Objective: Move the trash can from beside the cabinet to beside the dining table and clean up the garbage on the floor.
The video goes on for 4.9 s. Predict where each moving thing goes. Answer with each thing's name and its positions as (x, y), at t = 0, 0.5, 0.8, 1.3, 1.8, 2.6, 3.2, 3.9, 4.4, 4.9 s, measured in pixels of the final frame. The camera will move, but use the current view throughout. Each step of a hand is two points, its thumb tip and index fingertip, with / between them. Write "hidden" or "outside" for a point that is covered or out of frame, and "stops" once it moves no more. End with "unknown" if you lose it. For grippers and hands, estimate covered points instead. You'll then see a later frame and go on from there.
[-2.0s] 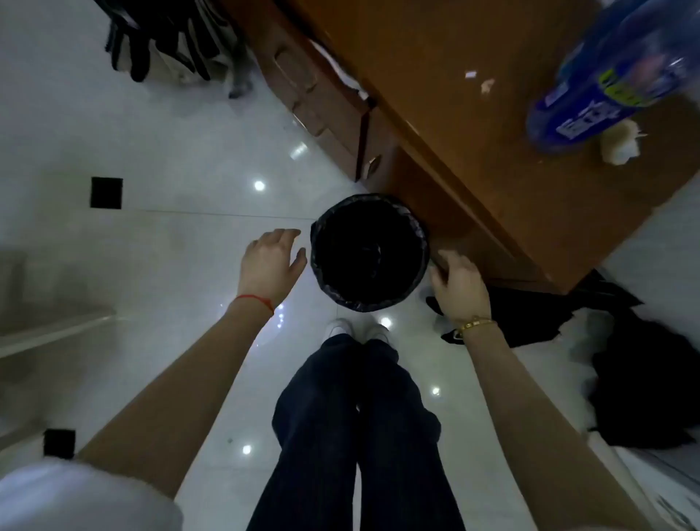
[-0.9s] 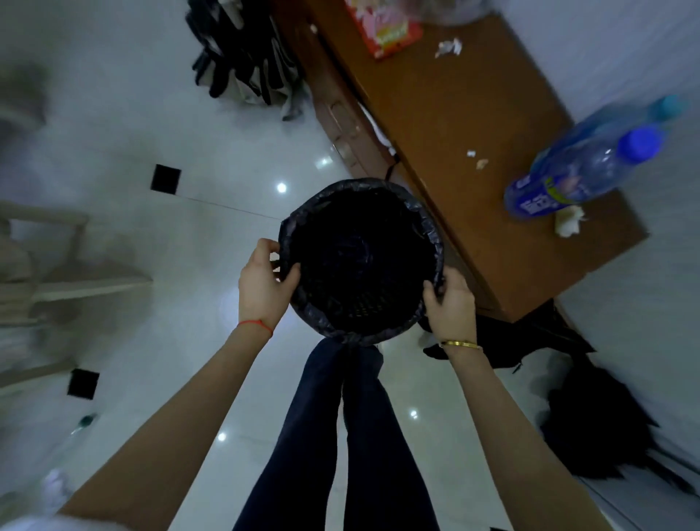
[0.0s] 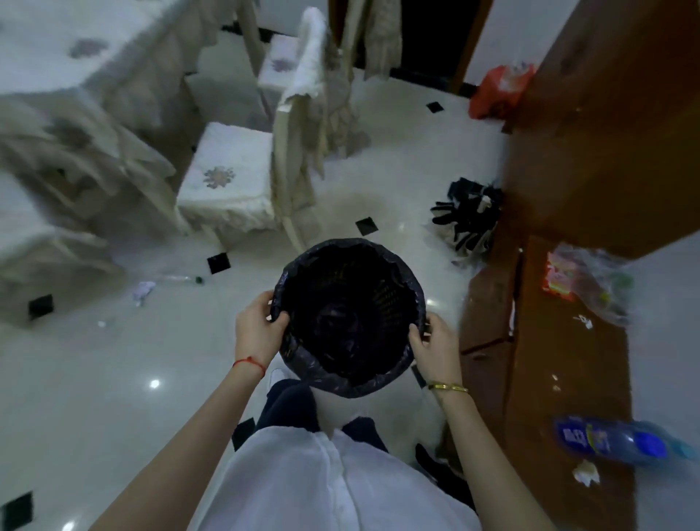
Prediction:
black trash can with liner: (349, 316) (137, 298) (34, 287) outside outside (25, 351) (32, 350) (65, 312) (61, 319) (63, 319)
small white tissue wad: (102, 323) (102, 323) (102, 323) (102, 323) (102, 323) (102, 323) (89, 314) (63, 303) (76, 310) (88, 316)
left hand: (283, 313)/(286, 295) (61, 331)/(59, 316) outside outside outside (13, 381)/(2, 384) (17, 381)/(8, 381) (42, 339)/(36, 337) (42, 343)/(36, 344) (44, 344)/(37, 343)
right hand: (413, 325)/(414, 319) (209, 272)/(212, 269) (108, 251)/(112, 250) outside (3, 268)/(5, 268) (87, 314)/(80, 309) (89, 314)/(87, 315) (61, 301)/(53, 298) (114, 284)/(107, 277) (142, 293)/(134, 291)

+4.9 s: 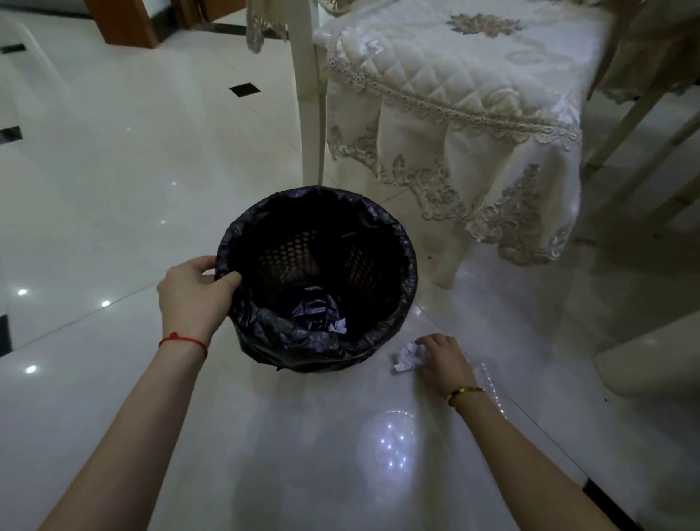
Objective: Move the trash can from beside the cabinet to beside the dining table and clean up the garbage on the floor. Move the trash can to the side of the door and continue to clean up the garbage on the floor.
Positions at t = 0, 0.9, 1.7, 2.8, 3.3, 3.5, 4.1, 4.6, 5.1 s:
black trash can with liner: (316, 278) (365, 298) (413, 318) (414, 325) (405, 335) (390, 330) (379, 305) outside hidden
large crumpled white paper: (411, 357) (385, 220) (395, 357) stops
clear bottle with green cap: (489, 391) (489, 391) (489, 391) (451, 279) (375, 354) (396, 345) stops
left hand: (236, 276)/(240, 259) (278, 280)/(283, 266) (341, 292)/(341, 278) (334, 290)/(339, 274) (315, 303)/(323, 286) (304, 297)/(311, 282) (293, 282)/(299, 264) outside unknown
right hand: (422, 369)/(419, 349) (380, 242)/(393, 230) (522, 383)/(552, 360) (485, 330)/(488, 269) (392, 363)/(386, 317) (429, 306)/(430, 275) (467, 290)/(471, 275) outside unknown

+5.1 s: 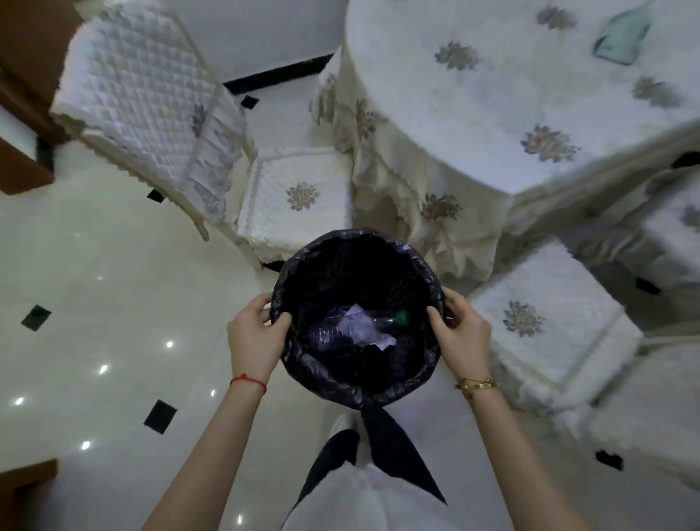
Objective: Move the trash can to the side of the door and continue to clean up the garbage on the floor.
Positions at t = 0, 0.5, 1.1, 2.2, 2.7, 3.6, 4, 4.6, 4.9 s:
black trash can with liner: (358, 317) (518, 503) outside outside outside outside outside outside outside
left hand: (285, 315)/(287, 297) (438, 427)/(457, 410) outside outside outside outside outside outside outside
right hand: (431, 309)/(435, 290) outside outside outside outside outside outside outside outside

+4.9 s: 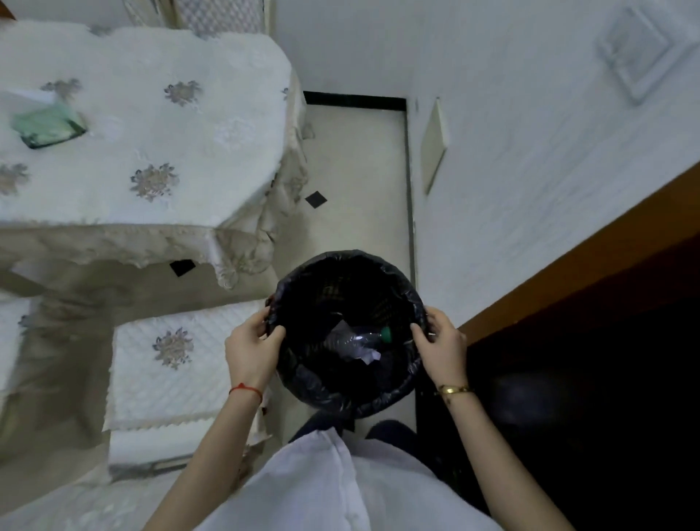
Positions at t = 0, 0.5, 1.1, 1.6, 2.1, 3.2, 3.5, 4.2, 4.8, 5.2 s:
black trash can with liner: (347, 333) (343, 245) (334, 242) (319, 242) (318, 244) (334, 260) (337, 263) stops
clear bottle with red neck ring: (381, 300) (381, 300) (381, 300) (381, 300) (381, 300) (381, 300) (381, 303) (375, 247) (339, 266) (345, 274)
left hand: (279, 327)/(280, 307) (292, 244)/(286, 232) (305, 247)/(300, 241) (298, 251)/(294, 246) (297, 253)/(293, 248) (310, 261)/(305, 256) (314, 263)/(309, 258) (314, 265)/(312, 261) stops
right hand: (415, 327)/(418, 309) (390, 238)/(392, 227) (362, 231)/(362, 224) (352, 233)/(352, 232) (346, 285)/(345, 278) (364, 254)/(369, 247) (371, 295)/(388, 289) (366, 257)/(373, 240) (340, 271)/(335, 259) (341, 259)/(339, 250)

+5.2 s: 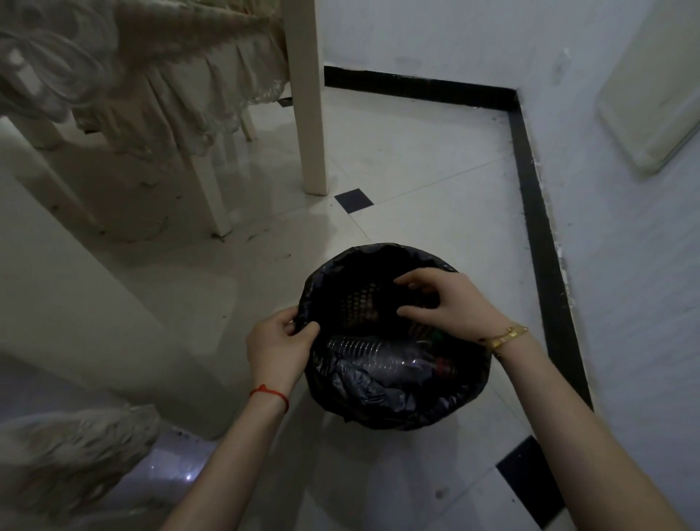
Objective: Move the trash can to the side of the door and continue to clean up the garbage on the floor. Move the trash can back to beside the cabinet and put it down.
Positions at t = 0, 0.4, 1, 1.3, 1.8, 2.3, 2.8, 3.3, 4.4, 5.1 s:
black trash can with liner: (393, 336) (390, 335) (387, 328) (394, 299) (589, 59) hidden hidden hidden hidden hidden
left hand: (320, 323)/(319, 298) (315, 320)/(318, 304) (315, 314)/(302, 297) (320, 282)/(318, 264) outside unknown
right hand: (399, 311)/(397, 282) (459, 305)/(473, 288) (456, 309)/(461, 294) (468, 277)/(472, 260) outside unknown

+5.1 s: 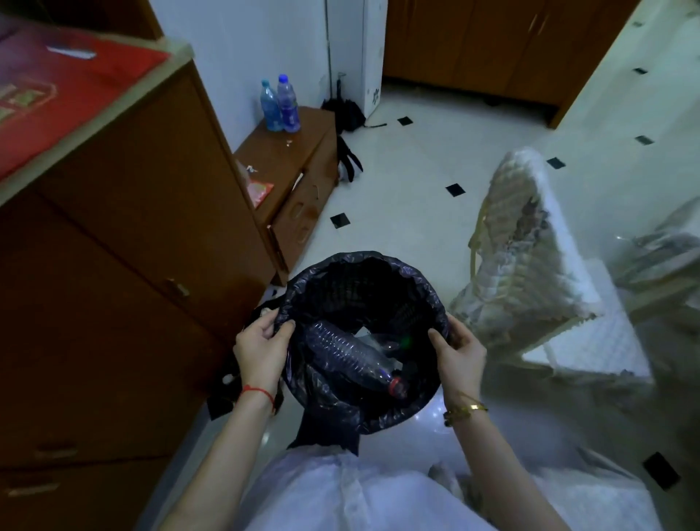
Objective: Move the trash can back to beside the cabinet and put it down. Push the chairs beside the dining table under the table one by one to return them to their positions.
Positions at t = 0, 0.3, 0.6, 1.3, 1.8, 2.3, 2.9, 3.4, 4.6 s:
black trash can with liner: (362, 342) (377, 254) (381, 194) (370, 142) (363, 179) (354, 206) stops
left hand: (293, 321)/(285, 306) (325, 202)/(316, 197) (341, 131)/(330, 130) (345, 91)/(334, 99) (340, 141)/(334, 143) (336, 179)/(331, 181) (339, 174)/(330, 177) (351, 96)/(347, 93) (431, 61)/(440, 61)
right hand: (429, 333)/(434, 313) (430, 214)/(433, 202) (430, 143)/(431, 134) (398, 76)/(395, 71) (372, 124)/(370, 121) (362, 162)/(360, 159) (367, 155)/(368, 154) (394, 86)/(392, 81) (453, 111)/(465, 111)

